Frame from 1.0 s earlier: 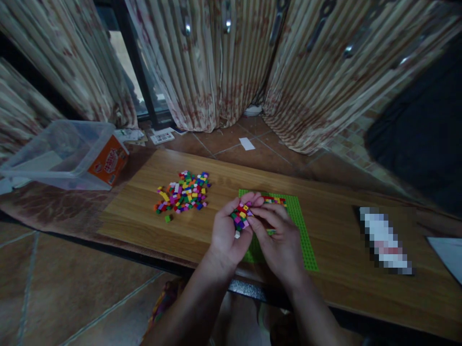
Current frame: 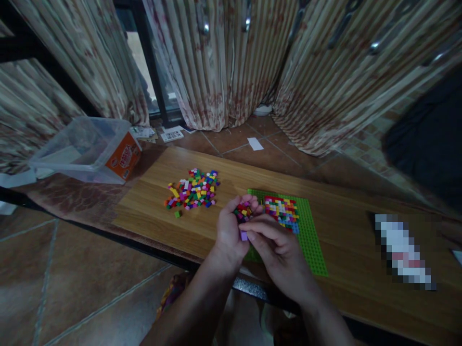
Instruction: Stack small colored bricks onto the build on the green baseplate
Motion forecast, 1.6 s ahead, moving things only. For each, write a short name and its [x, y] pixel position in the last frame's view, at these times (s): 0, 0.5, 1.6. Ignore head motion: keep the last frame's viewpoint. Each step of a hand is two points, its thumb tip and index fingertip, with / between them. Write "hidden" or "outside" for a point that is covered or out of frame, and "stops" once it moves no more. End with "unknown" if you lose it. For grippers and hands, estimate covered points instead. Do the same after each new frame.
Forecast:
handful of small colored bricks: [243, 213] [245, 212] [232, 217]
small light purple brick: [244, 235] hidden [233, 231]
left hand: [242, 198]/[249, 199] [243, 200]/[248, 202] [235, 201]/[235, 204]

